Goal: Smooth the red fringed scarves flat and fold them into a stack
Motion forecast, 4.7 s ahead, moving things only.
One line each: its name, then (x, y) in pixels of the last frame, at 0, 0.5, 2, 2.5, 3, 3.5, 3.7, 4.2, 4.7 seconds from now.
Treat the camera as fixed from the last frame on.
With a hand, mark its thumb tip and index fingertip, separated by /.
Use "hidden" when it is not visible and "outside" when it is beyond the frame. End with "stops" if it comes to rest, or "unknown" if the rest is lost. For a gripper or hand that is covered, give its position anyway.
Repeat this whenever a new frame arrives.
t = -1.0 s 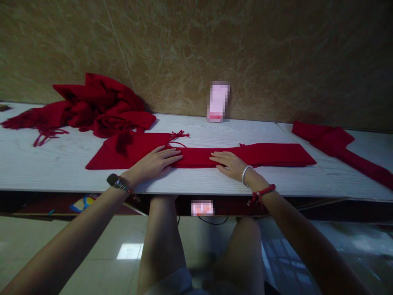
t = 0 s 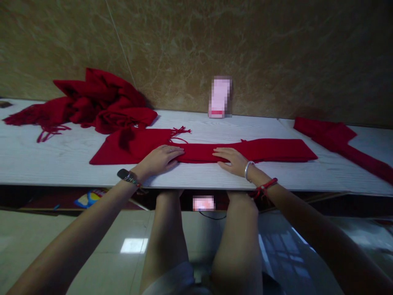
left hand: (178, 159)/(184, 154) (185, 162)/(191, 156) (195, 154)/(197, 154) (191, 161)/(199, 157) (180, 160)/(195, 156) (189, 159)/(198, 156) (187, 157)/(198, 155) (190, 159)/(199, 154) (191, 156)/(198, 154)
right hand: (217, 163)/(209, 157) (212, 164)/(202, 158) (216, 156)/(207, 150) (217, 154)/(208, 151) (213, 160)/(207, 151) (213, 162)/(206, 155) (213, 163)/(206, 156) (216, 160)/(205, 156) (213, 163)/(205, 156)

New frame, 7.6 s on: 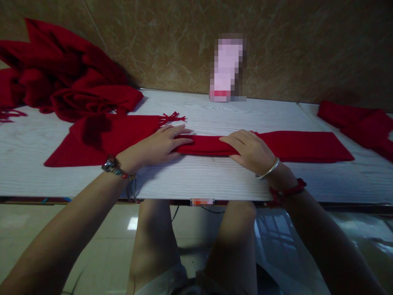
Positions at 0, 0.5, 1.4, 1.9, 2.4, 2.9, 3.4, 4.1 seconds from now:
red fringed scarf: (203, 145) (208, 148) (209, 148) (209, 148) (208, 148) (211, 147) stops
left hand: (181, 151)/(193, 142) (192, 158)/(206, 152) (196, 163)/(204, 151) (196, 163)/(205, 151) (195, 161)/(204, 151) (189, 156)/(207, 149) (189, 157)/(208, 158) (184, 160)/(208, 158)
right hand: (228, 149)/(218, 143) (227, 152)/(222, 151) (232, 152)/(222, 141) (231, 152)/(221, 141) (234, 152)/(223, 142) (245, 154)/(224, 147) (250, 150)/(226, 145) (256, 149)/(234, 143)

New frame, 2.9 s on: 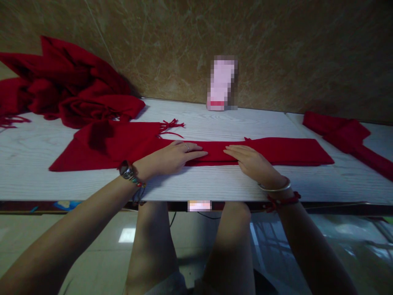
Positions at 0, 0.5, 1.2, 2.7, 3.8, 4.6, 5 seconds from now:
red fringed scarf: (209, 152) (209, 153) (209, 152) (205, 153) (194, 152) stops
left hand: (188, 160)/(205, 154) (188, 161)/(206, 162) (183, 165)/(206, 162) (192, 167)/(202, 157) (176, 159)/(182, 160) (181, 165)/(185, 167) (186, 160)/(189, 161)
right hand: (239, 158)/(220, 152) (244, 154)/(223, 151) (250, 154)/(230, 149) (215, 166)/(205, 159) (208, 159)/(192, 156) (207, 163)/(194, 161) (205, 166)/(194, 164)

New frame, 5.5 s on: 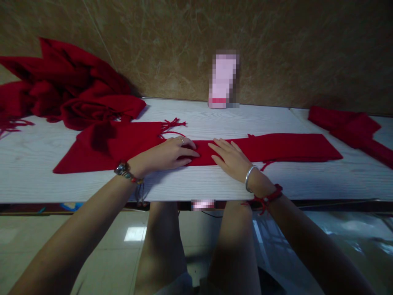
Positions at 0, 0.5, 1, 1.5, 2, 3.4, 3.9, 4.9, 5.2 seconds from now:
red fringed scarf: (202, 152) (200, 152) (202, 152) (200, 152) (201, 153) (202, 152) (199, 152) (192, 148) (192, 146)
left hand: (190, 159)/(198, 158) (189, 161)/(191, 165) (191, 162)/(199, 162) (191, 157)/(195, 159) (191, 163)/(194, 164) (190, 157)/(189, 161) (184, 150)/(183, 139) (180, 147)/(184, 143) (181, 147)/(183, 143)
right hand: (213, 155)/(207, 144) (217, 154)/(209, 144) (210, 160)/(201, 152) (209, 167)/(200, 168) (211, 159)/(208, 146) (215, 154)/(214, 142) (211, 158)/(205, 147) (192, 163)/(187, 164) (188, 160)/(185, 161)

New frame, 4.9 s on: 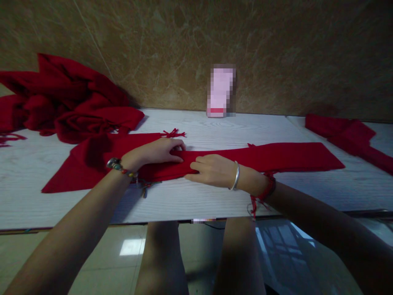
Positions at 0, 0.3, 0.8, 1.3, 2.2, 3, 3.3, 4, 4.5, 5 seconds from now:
red fringed scarf: (192, 159) (192, 157) (195, 158) (189, 160) (191, 160) (186, 161) (185, 163) (180, 164) (181, 162) (183, 165)
left hand: (180, 159)/(183, 154) (180, 158)/(182, 154) (178, 156)/(180, 153) (179, 155)/(178, 152) (173, 164)/(177, 161) (131, 164)/(144, 151) (100, 157)/(103, 138) (104, 143)/(109, 134) (117, 143)/(109, 129) (171, 166)/(175, 155)
right hand: (192, 176)/(187, 176) (188, 173)/(184, 174) (189, 169)/(185, 171) (189, 169)/(185, 171) (192, 160)/(189, 160) (192, 168)/(188, 168) (192, 171)/(187, 171) (192, 173)/(179, 164) (191, 172)/(178, 164) (189, 177)/(178, 163)

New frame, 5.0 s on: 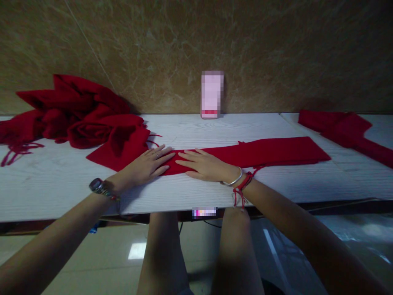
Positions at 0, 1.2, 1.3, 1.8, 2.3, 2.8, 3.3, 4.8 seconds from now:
red fringed scarf: (176, 161) (195, 160) (195, 160) (195, 160) (195, 160) (195, 160) (195, 160) (191, 158)
left hand: (168, 165)/(172, 155) (191, 165)/(192, 151) (191, 165)/(190, 150) (191, 169)/(188, 150) (191, 169)/(188, 150) (205, 160)/(203, 144) (218, 162)/(219, 150) (191, 153)/(187, 154)
right hand: (184, 174)/(174, 162) (206, 159)/(203, 145) (197, 161)/(194, 148) (239, 157)/(232, 147) (280, 147)/(273, 141) (247, 152)/(239, 142) (298, 147)/(290, 139) (199, 169)/(192, 169)

